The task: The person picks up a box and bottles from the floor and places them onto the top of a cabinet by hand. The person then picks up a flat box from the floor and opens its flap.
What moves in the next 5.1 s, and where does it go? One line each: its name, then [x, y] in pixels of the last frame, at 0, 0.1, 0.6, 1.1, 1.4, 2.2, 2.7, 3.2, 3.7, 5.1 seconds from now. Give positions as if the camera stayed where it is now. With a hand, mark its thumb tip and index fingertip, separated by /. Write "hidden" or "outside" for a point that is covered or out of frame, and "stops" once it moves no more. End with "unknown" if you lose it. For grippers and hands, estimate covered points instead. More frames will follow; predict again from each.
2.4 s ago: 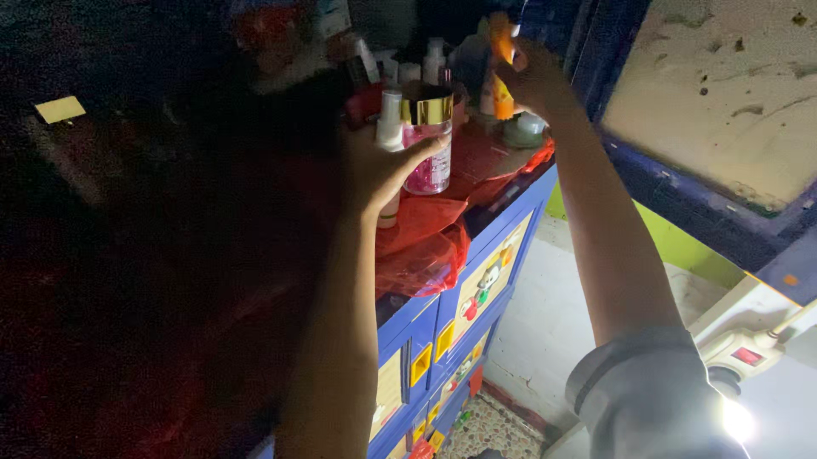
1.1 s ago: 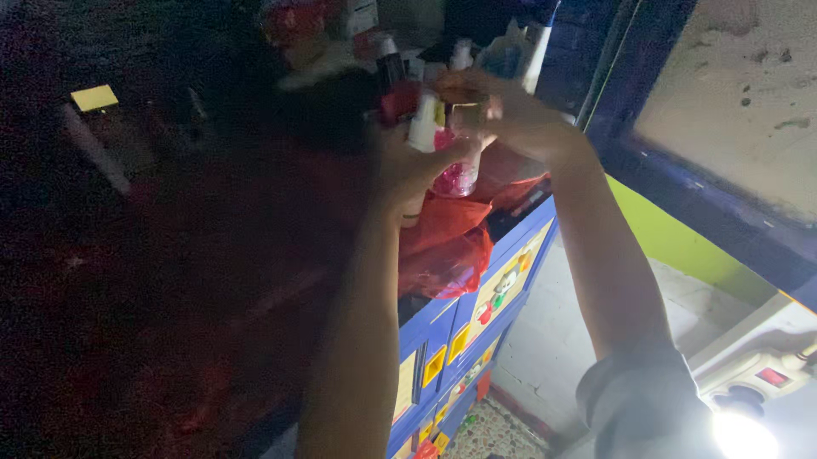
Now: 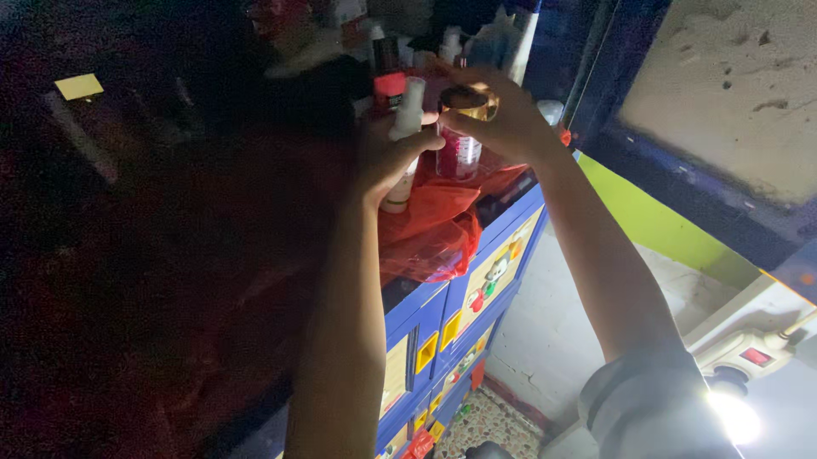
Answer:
clear pink jar with gold lid: [461, 135] [463, 135] [465, 132] [495, 102] [504, 99] [500, 107] [510, 102] stops
red bottle with dark cap: [389, 97] [389, 97] [389, 97] [389, 97] [389, 97] [389, 97] [389, 97] [408, 110] [461, 103] [484, 78]
white spray bottle: [405, 140] [409, 141] [405, 139] [403, 138] [407, 139] [408, 140] [405, 144] [394, 146] [399, 141] [399, 95]
left hand: [438, 141]/[437, 118] [438, 142]/[438, 115] [431, 121]/[429, 104] [428, 115]/[430, 97] [433, 116]/[434, 100] [435, 117]/[435, 101] [422, 120]/[432, 107] [407, 118]/[411, 129] [411, 109]/[407, 112] [389, 71]/[402, 78]
right hand: [446, 125]/[458, 80] [450, 118]/[455, 79] [452, 132]/[464, 75] [478, 93]/[505, 32] [487, 75]/[495, 61] [491, 117]/[503, 52] [466, 105]/[480, 47] [402, 102]/[412, 57] [453, 56]/[470, 36] [400, 140]/[396, 69]

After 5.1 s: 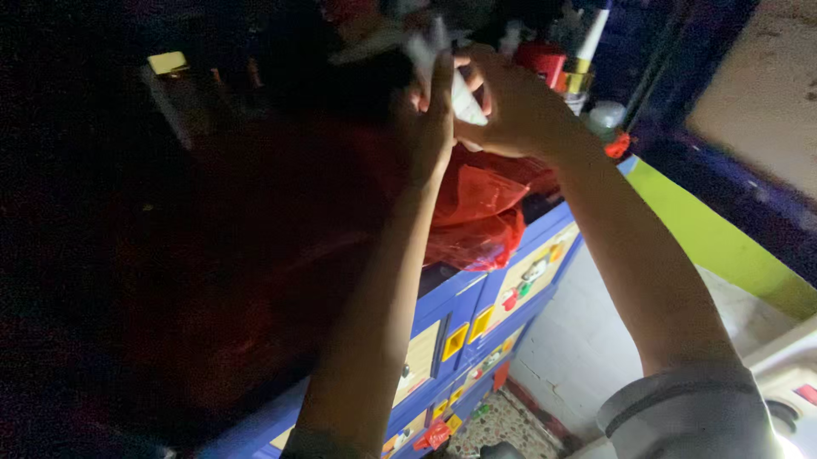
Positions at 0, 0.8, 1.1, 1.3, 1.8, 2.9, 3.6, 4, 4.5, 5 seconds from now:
white spray bottle: [453, 89] [311, 73] [414, 50] [448, 51] [443, 50] [439, 58] hidden hidden hidden [445, 50]
left hand: [446, 64]/[457, 72] [308, 57]/[293, 67] [378, 77]/[366, 71] [407, 81]/[397, 70] [443, 98]/[435, 62] [464, 102]/[434, 62] [471, 106]/[429, 58] [470, 102]/[425, 55] [454, 97]/[428, 56] [474, 113]/[462, 60]
right hand: [451, 134]/[453, 63] [306, 92]/[306, 39] [403, 63]/[414, 39] [440, 55]/[466, 15] [446, 51]/[460, 20] [455, 69]/[449, 15] [425, 63]/[436, 3] [424, 64]/[429, 8] [424, 90]/[429, 24] [443, 149]/[432, 107]

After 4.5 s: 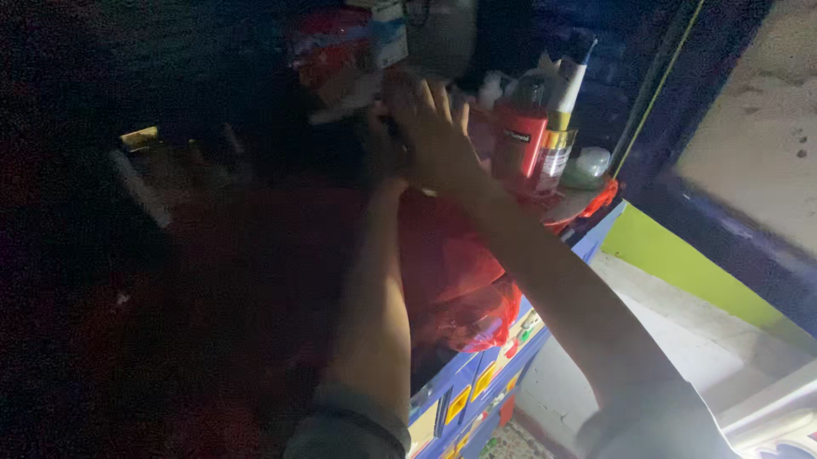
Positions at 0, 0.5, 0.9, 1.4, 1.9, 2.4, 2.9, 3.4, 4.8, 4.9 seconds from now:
left hand: [436, 149]/[404, 112] [454, 184]/[436, 132] [608, 404]/[624, 341] outside outside unknown
right hand: [400, 156]/[399, 90] [421, 237]/[405, 194] [548, 445]/[584, 359] outside outside unknown

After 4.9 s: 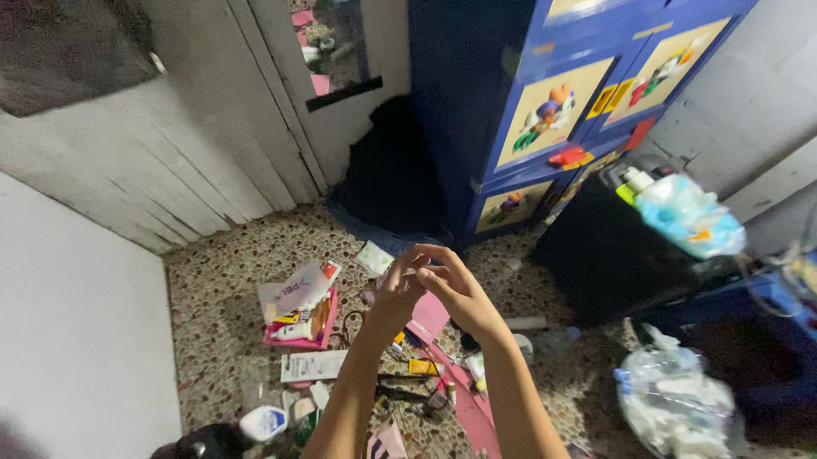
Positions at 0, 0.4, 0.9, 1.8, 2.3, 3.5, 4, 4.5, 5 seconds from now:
flat pink box: [430, 314] [430, 314] [430, 314] [430, 314] [439, 305] [396, 295] [389, 341] [398, 346] [381, 340]
left hand: [428, 279]/[421, 250] [423, 315]/[428, 311] [381, 340]/[386, 336] [358, 337]/[353, 328] [352, 342]/[347, 332] [362, 343]/[354, 332] [367, 338]/[368, 325] [366, 350]/[375, 326] [365, 344]/[355, 327]
right hand: [423, 273]/[417, 251] [422, 309]/[423, 311] [389, 329]/[391, 332] [416, 340]/[418, 329] [443, 320]/[454, 315] [419, 310]/[422, 305] [437, 301]/[435, 296] [451, 300]/[446, 307] [430, 305]/[425, 310]

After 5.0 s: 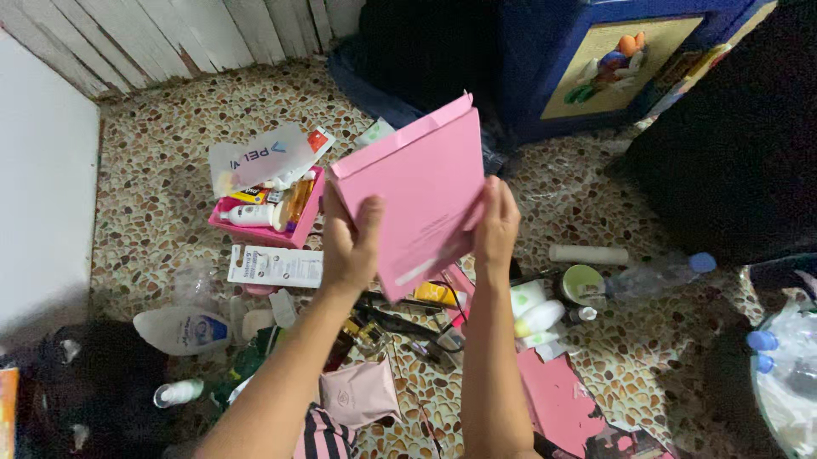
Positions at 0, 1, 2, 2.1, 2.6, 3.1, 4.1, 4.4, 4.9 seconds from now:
flat pink box: [415, 198] [413, 234] [418, 235] [419, 235] [417, 240] [420, 245] [397, 255] [404, 239] [403, 187]
left hand: [377, 202]/[361, 172] [345, 200]/[332, 180] [357, 207]/[341, 173] [356, 206]/[344, 173] [364, 207]/[354, 173] [379, 214]/[373, 179] [355, 201]/[354, 164] [377, 187]/[345, 149] [303, 164]/[328, 201]
right hand: [496, 181]/[481, 192] [514, 187]/[508, 188] [513, 191]/[516, 196] [513, 194]/[516, 193] [503, 202]/[493, 200] [502, 211]/[484, 210] [420, 272]/[424, 223] [426, 261]/[428, 226] [483, 222]/[479, 183]

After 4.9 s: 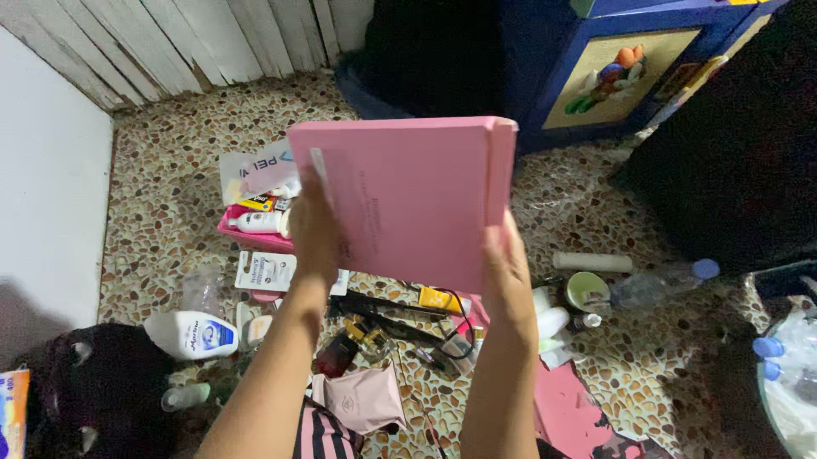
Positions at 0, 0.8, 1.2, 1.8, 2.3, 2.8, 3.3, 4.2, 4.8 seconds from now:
flat pink box: [406, 199] [386, 213] [385, 216] [393, 226] [399, 233] [394, 229] [400, 226] [339, 180] [326, 179]
left hand: [310, 177]/[333, 213] [277, 178]/[323, 179] [276, 179]/[324, 185] [289, 174]/[332, 177] [307, 177]/[344, 184] [306, 171]/[346, 193] [313, 172]/[337, 182] [237, 187]/[276, 154] [233, 196]/[269, 170]
right hand: [484, 232]/[479, 194] [483, 238]/[466, 197] [479, 247]/[467, 198] [494, 213]/[491, 179] [477, 214]/[479, 204] [473, 207]/[477, 193] [466, 151]/[456, 154] [430, 245]/[433, 219] [435, 245]/[436, 236]

